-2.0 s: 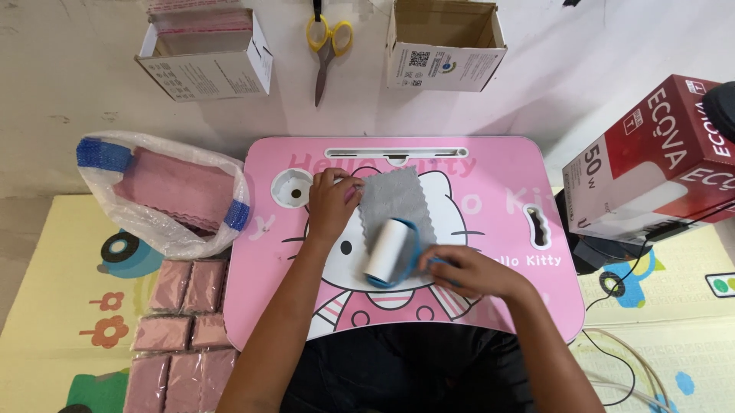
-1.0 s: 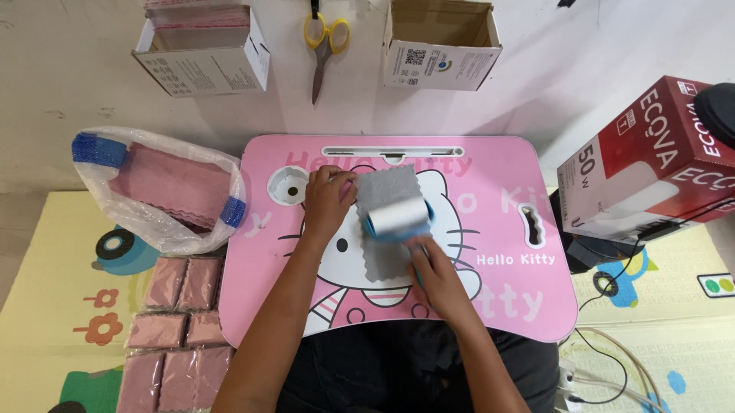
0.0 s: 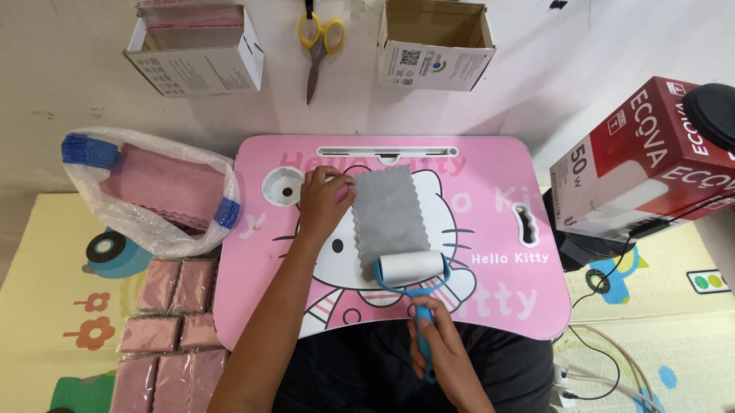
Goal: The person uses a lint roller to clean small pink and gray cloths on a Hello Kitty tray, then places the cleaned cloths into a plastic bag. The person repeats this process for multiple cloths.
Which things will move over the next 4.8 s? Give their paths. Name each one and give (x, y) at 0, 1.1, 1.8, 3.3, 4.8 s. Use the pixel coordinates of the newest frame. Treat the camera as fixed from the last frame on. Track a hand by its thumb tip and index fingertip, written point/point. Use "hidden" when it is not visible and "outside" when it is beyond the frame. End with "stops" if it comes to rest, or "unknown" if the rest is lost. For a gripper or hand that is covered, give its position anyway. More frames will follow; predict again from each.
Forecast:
blue lint roller with white roll: (412, 274) (442, 290) (455, 17) (430, 40) (430, 40)
pink and gray scalloped cloth: (390, 223) (390, 223) (390, 223) (397, 231) (399, 251)
left hand: (353, 190)/(352, 182) (365, 199)/(363, 184) (363, 191)/(362, 177) (357, 191)/(359, 182) (372, 280)/(371, 277)
right hand: (420, 315)/(409, 302) (462, 342)/(449, 324) (534, 32)/(515, 43) (412, 175)/(412, 171) (443, 270)/(436, 265)

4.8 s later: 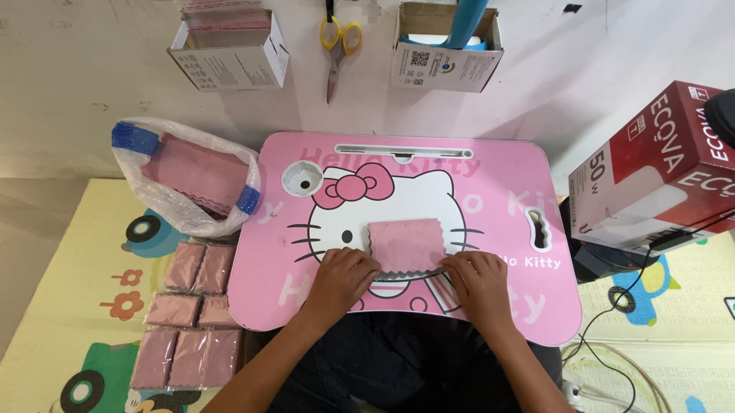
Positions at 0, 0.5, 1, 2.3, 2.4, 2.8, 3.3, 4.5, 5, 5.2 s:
blue lint roller with white roll: (448, 41) (448, 41) (448, 41) (448, 41) (448, 41) (442, 33) (532, 34) (407, 197) (434, 262) (423, 219)
pink and gray scalloped cloth: (407, 247) (406, 249) (406, 248) (403, 230) stops
left hand: (377, 272)/(376, 269) (376, 276)/(378, 275) (377, 280)/(377, 279) (375, 208)/(373, 206) (374, 208)/(372, 206) (373, 207)/(370, 208) (375, 209)/(374, 200) (369, 206)/(367, 197) stops
right hand: (449, 268)/(443, 262) (448, 272)/(440, 267) (449, 276)/(441, 268) (476, 41)/(440, 24) (486, 24)/(460, 6) (492, 22)/(477, 21) (554, 89)/(571, 59) (426, 227)/(420, 209) (447, 304)/(438, 291) (434, 250)/(424, 241)

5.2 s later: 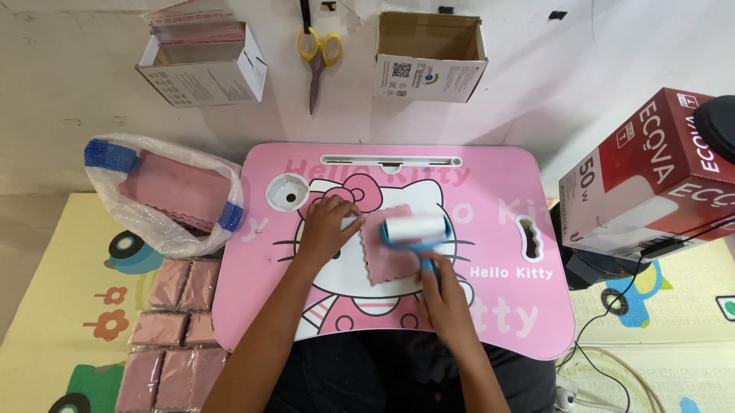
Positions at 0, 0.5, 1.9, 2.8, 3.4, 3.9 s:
blue lint roller with white roll: (416, 232) (429, 268) (407, 212) (381, 221) (425, 276) (406, 216)
left hand: (363, 220)/(357, 216) (364, 220)/(358, 216) (364, 222)/(359, 214) (352, 209)/(354, 205) (367, 221)/(361, 211) (364, 221)/(358, 212)
right hand: (426, 268)/(417, 257) (448, 316)/(437, 300) (416, 245)/(406, 232) (413, 247)/(398, 242) (447, 323)/(437, 308) (420, 250)/(409, 237)

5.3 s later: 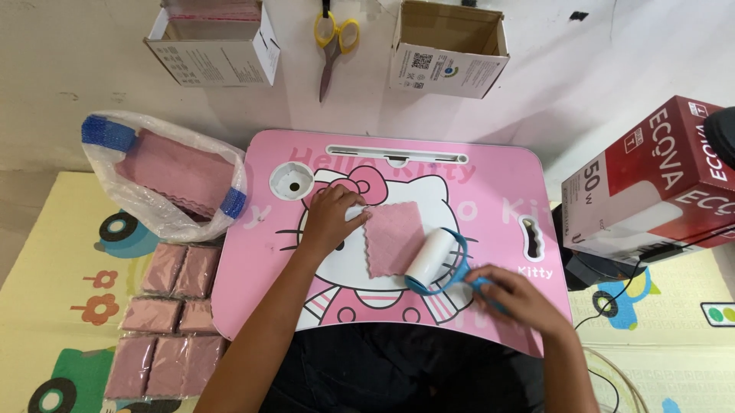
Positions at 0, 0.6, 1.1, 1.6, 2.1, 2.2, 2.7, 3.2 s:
blue lint roller with white roll: (436, 260) (413, 252) (402, 230) (407, 241) (413, 226) (409, 210) (425, 272) (485, 240)
left hand: (368, 212)/(364, 203) (369, 211)/(365, 203) (369, 211)/(363, 205) (369, 212)/(362, 206) (366, 212)/(361, 203) (366, 211)/(361, 202) (369, 210)/(367, 198) (408, 232)/(423, 232)
right hand: (483, 287)/(464, 281) (457, 271)/(442, 268) (429, 258)/(416, 254) (434, 270)/(421, 268) (432, 264)/(418, 249) (420, 245)/(410, 230) (440, 321)/(426, 305) (491, 288)/(482, 272)

